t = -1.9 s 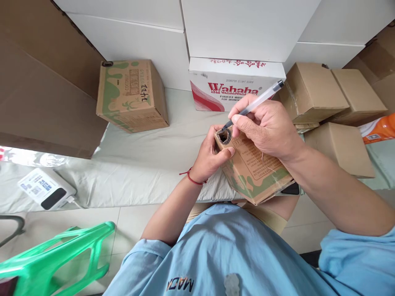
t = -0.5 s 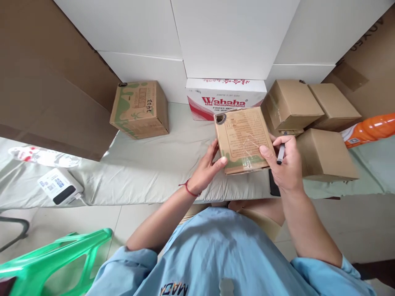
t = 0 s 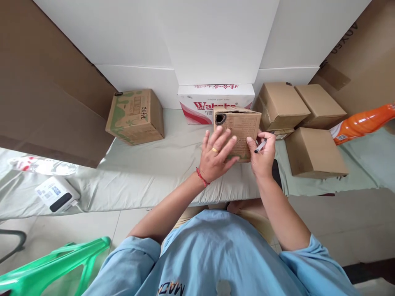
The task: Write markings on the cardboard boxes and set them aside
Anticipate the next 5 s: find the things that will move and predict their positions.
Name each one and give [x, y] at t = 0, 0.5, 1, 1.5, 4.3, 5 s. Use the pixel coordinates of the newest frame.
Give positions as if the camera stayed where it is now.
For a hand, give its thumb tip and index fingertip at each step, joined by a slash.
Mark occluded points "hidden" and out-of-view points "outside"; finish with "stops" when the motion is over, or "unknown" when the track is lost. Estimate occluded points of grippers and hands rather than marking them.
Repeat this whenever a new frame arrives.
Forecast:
black and white pen: [261, 146] [277, 147] [254, 164] [246, 165] stops
black smartphone: [276, 174] [276, 174] [276, 174] [272, 172] [255, 153] [230, 189]
left hand: [236, 158]/[235, 138] [226, 159]/[238, 138] [226, 156]/[236, 134] [231, 158]/[241, 136] unknown
right hand: [248, 139]/[258, 138] [257, 142]/[262, 140] [252, 171]/[246, 163] [264, 184]/[282, 179] [233, 169]/[268, 149] [231, 203]/[234, 185]

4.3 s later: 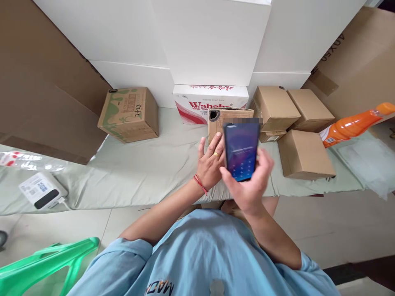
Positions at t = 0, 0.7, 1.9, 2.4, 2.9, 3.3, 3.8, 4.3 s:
green-patterned cardboard box: hidden [226, 133] [232, 137] [253, 145] [279, 159] stops
black and white pen: [235, 163] [235, 163] [235, 163] [235, 163] [235, 163] [235, 163] [235, 163] [225, 169]
black smartphone: [241, 150] [222, 188] [217, 181] stops
right hand: [223, 167]/[257, 147] [223, 202]/[227, 185] [246, 159]/[242, 161] [279, 170]/[262, 160] [288, 187]/[279, 190] [275, 191]/[273, 195] [247, 191]/[245, 193] [236, 176]/[237, 178]

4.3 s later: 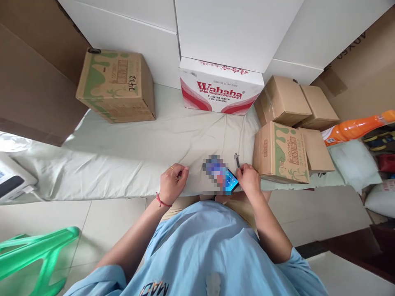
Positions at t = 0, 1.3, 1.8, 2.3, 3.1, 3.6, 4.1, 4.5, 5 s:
green-patterned cardboard box marked 2422: [116, 86] [116, 86] [136, 103] [160, 120] [192, 143] [202, 140] [195, 147] [175, 154] [161, 151]
black and white pen: [238, 162] [252, 170] stops
black smartphone: [221, 174] [222, 177] [222, 177] [226, 178] [237, 169] [240, 172] stops
left hand: [186, 168]/[184, 175] [84, 108]/[68, 101] [139, 122]/[138, 121] unknown
right hand: [239, 169]/[239, 171] [222, 189]/[232, 172] [221, 189]/[232, 173] [223, 186]/[237, 172] [233, 178]/[240, 165] [222, 171]/[226, 161] [220, 178]/[221, 168] [215, 187]/[216, 168] [194, 215]/[178, 203]

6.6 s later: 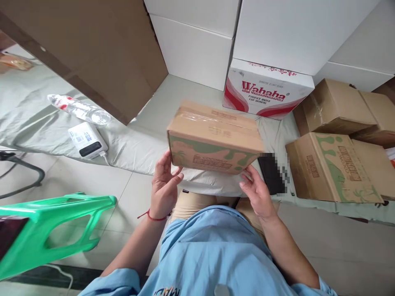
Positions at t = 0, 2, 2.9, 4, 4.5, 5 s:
green-patterned cardboard box marked 2422: [215, 138] [219, 130] [194, 131] [218, 164] [227, 156] [234, 150]
black and white pen: [287, 178] [287, 178] [287, 178] [287, 178] [284, 172] [274, 157]
left hand: [184, 174]/[170, 152] [208, 185]/[207, 157] [157, 165]/[141, 160] [171, 165]/[179, 151] [210, 180]/[203, 169] [215, 175]/[206, 156]
right hand: [240, 182]/[243, 164] [259, 157]/[255, 158] [238, 172]/[236, 144] [296, 161]/[292, 157] [286, 176]/[286, 173] unknown

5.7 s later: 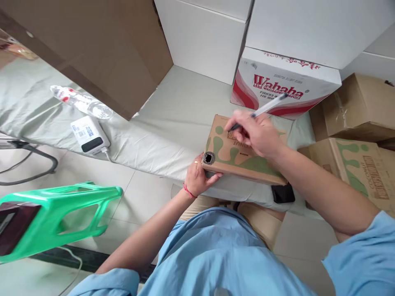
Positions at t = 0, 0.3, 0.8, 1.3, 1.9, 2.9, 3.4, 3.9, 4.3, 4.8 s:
black and white pen: [259, 112] [255, 120] [234, 137] [229, 140] [225, 134] [219, 135] [213, 140] [202, 141] [195, 142] [192, 139]
right hand: [234, 105]/[228, 126] [224, 127]/[230, 129] [218, 151]/[219, 154] [216, 156]/[217, 159] [215, 147]/[215, 149] [218, 150]/[218, 152] [214, 152]/[211, 151] [213, 153]/[209, 153] [211, 158]/[209, 159] [214, 157]/[215, 160]

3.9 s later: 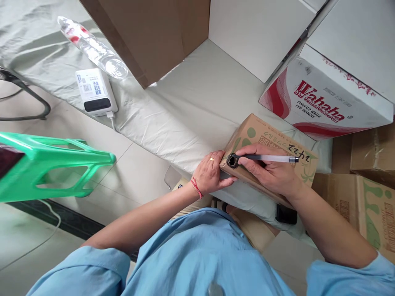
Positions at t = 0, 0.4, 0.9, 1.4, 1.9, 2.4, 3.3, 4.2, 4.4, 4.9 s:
green-patterned cardboard box marked 2422: [269, 160] [269, 160] [269, 160] [265, 159] [263, 154] [259, 154] [266, 159] [271, 159] [271, 159] [267, 159]
black and white pen: [267, 158] [266, 161] [271, 160] outside [315, 209] [311, 218] stops
black smartphone: [286, 214] [286, 214] [286, 214] [286, 214] [286, 214] [287, 207] [316, 212] [252, 199] [251, 200] [355, 219]
left hand: [236, 179]/[228, 153] [236, 179]/[228, 152] [235, 179]/[228, 153] [234, 177]/[227, 153] [230, 174]/[225, 154] [228, 172]/[221, 155] [231, 174]/[225, 154] [230, 173]/[231, 160] [229, 174]/[234, 162] [232, 174]/[226, 154]
right hand: [241, 160]/[235, 158] [238, 165]/[234, 164] [242, 165]/[240, 168] [375, 183]/[372, 178] [309, 218]/[295, 206] [280, 212]/[293, 202] [297, 216]/[319, 209] [241, 210]/[269, 180] [238, 210]/[265, 181] [321, 215]/[353, 210]

